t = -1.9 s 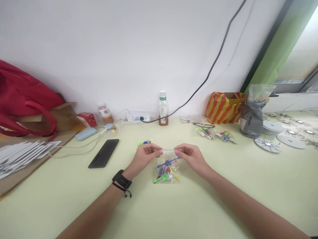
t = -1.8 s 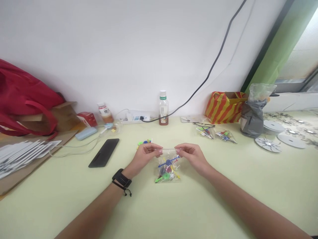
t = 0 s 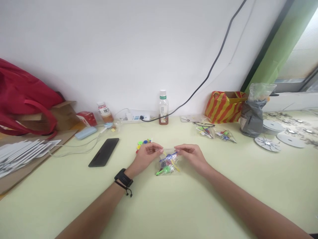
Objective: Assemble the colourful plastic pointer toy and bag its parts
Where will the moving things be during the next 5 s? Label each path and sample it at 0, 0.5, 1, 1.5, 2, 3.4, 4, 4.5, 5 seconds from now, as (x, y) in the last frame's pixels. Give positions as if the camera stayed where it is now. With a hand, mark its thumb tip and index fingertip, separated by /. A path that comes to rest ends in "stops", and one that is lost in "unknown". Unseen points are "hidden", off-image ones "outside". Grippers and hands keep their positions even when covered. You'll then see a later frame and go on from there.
clear bag of colourful pointer toys: (168, 163) (168, 165) (169, 171) (178, 181) (231, 152) (231, 146) stops
white round base: hidden hidden hidden (143, 151) (143, 151) (168, 158) (169, 162) (168, 160) (166, 158)
black round base: hidden hidden (144, 146) (144, 146) (144, 146) (167, 154) stops
black arrow pointer: hidden hidden hidden hidden hidden (183, 155) (184, 149) (181, 150) (181, 150)
red arrow pointer: hidden hidden hidden (150, 146) (150, 146) (183, 157) stops
blue arrow pointer: hidden hidden hidden (148, 146) (148, 146) (183, 158) (184, 161) stops
blue round base: (145, 142) (145, 142) (145, 142) (145, 142) (145, 142) (176, 154) (178, 147) stops
green round base: (140, 143) (140, 143) (140, 143) (140, 143) hidden (168, 149) stops
yellow round base: (138, 147) (138, 147) (138, 147) (138, 147) hidden (163, 150) hidden hidden hidden
left hand: (164, 151)/(164, 150) (166, 153)/(167, 150) (169, 158)/(169, 159) (175, 166)/(169, 169) (140, 142)/(142, 138) (168, 163)/(172, 154) (170, 165)/(173, 162) (171, 164)/(170, 160) (171, 162)/(169, 158)
right hand: (176, 151)/(175, 149) (174, 153)/(172, 154) (173, 159)/(173, 162) (184, 168)/(188, 173) (234, 159)/(235, 164) (181, 158)/(175, 152) (185, 150)/(180, 149) (190, 166)/(187, 167) (188, 164)/(185, 165)

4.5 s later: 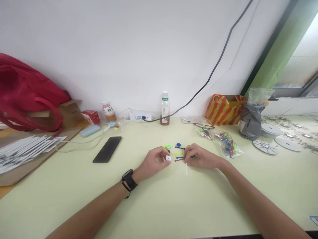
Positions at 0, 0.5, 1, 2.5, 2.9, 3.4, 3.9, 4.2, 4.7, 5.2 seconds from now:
white round base: (168, 158) (167, 156) (173, 167) (169, 159) (170, 159) (170, 159) (169, 159) (170, 159) (169, 160) (165, 157)
white arrow pointer: (186, 167) (185, 166) (185, 165) (186, 148) (187, 150) (187, 147) (185, 147) (186, 144) (180, 150) (169, 155)
left hand: (172, 161)/(171, 158) (171, 160)/(170, 156) (176, 169)/(178, 169) (174, 160)/(175, 159) (173, 160)/(175, 159) (174, 160)/(176, 160) (174, 160)/(177, 160) (174, 160)/(177, 160) (173, 166)/(175, 160) (169, 166)/(171, 156)
right hand: (189, 165)/(186, 166) (188, 162)/(185, 163) (188, 160)/(185, 161) (191, 146)/(188, 151) (188, 152)/(192, 159) (188, 149)/(186, 149) (187, 149)/(186, 152) (186, 147)/(185, 147) (180, 150)/(182, 156) (175, 157)/(171, 154)

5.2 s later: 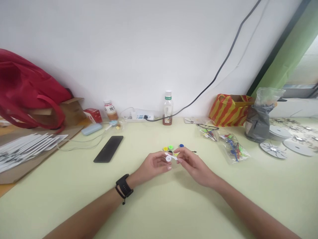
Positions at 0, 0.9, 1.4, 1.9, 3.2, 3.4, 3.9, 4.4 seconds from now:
white round base: (168, 159) (171, 166) (167, 160) (167, 159) (171, 163) (171, 165) (205, 134) (205, 148)
white arrow pointer: (172, 157) (174, 164) (169, 158) (170, 157) (173, 167) (174, 166) (204, 133) (203, 146)
left hand: (172, 168)/(175, 158) (173, 169)/(177, 168) (169, 162)/(171, 159) (168, 159)/(171, 155) (171, 168)/(170, 164) (173, 171)/(172, 165) (164, 159)/(167, 155) (168, 169)/(174, 154)
right hand: (179, 159)/(174, 156) (178, 165)/(176, 161) (165, 217)/(165, 189) (157, 222)/(146, 216) (173, 164)/(173, 165) (172, 165)/(171, 165) (206, 136)/(204, 137) (208, 149)/(208, 152)

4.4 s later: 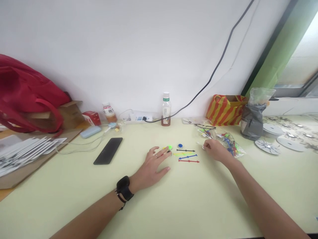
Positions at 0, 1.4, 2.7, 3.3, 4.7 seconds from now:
black round base: (169, 151) (167, 156) (171, 163) (171, 160) (170, 159)
black arrow pointer: (186, 150) (181, 148) (175, 161) (172, 161) (172, 160)
left hand: (168, 168)/(173, 153) (171, 163)/(170, 154) (172, 168)/(173, 165) (170, 163)/(168, 158) (169, 162)/(169, 158)
right hand: (207, 148)/(206, 151) (185, 150)/(184, 152) (177, 160)/(177, 160) (180, 161)/(177, 148) (177, 164)/(185, 173)

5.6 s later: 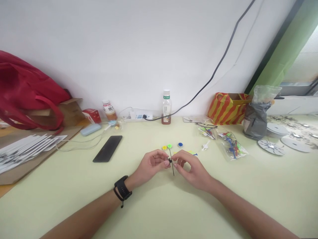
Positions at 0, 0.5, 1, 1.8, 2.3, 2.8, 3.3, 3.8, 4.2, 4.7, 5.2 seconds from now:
black round base: (170, 161) (186, 153) (205, 149) (203, 145) stops
black arrow pointer: (172, 162) (186, 152) (205, 149) (204, 144) stops
red round base: hidden hidden (161, 152) (166, 161) (165, 158) (166, 155) (169, 159) (169, 161) (171, 163) (173, 166) (171, 160)
red arrow pointer: hidden (187, 160) (187, 160) (188, 162) (188, 159) (178, 160) (175, 161) (174, 162) (175, 163) (174, 167) (173, 161)
left hand: (169, 163)/(169, 159) (164, 153)/(164, 156) (162, 155)/(162, 152) (166, 163)/(168, 162) (170, 164)/(168, 158) (166, 161)/(169, 151) (172, 167)/(175, 156) (172, 165)/(175, 160) (172, 168)/(174, 164) (173, 168)/(175, 165) (170, 163)/(169, 159)
right hand: (175, 165)/(172, 162) (189, 156)/(190, 157) (209, 153)/(207, 153) (193, 161)/(192, 163) (187, 160)/(184, 155) (181, 159)/(177, 156) (176, 164)/(170, 166) (177, 165)/(173, 168) (178, 164)/(173, 161) (178, 159)/(174, 156) (180, 161)/(175, 150)

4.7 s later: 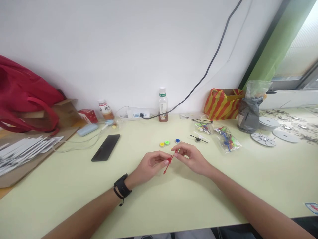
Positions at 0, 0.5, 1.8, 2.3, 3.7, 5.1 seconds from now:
red round base: (169, 160) (167, 155) (181, 142) hidden (201, 148) hidden
red arrow pointer: (170, 161) (169, 156) (184, 143) hidden (202, 148) hidden
blue arrow pointer: (181, 151) (181, 151) (181, 151) (181, 151) (177, 155) (184, 141)
green arrow pointer: (178, 150) (178, 150) (178, 150) (178, 150) (164, 149) (162, 146)
left hand: (169, 163)/(172, 160) (166, 158)/(166, 155) (167, 159)/(169, 153) (163, 160)/(166, 148) (163, 159)/(168, 156) (166, 166)/(170, 153)
right hand: (174, 154)/(170, 151) (176, 155)/(171, 146) (183, 144)/(181, 144) (201, 142)/(204, 144) (182, 154)/(181, 160) (188, 142)/(186, 142)

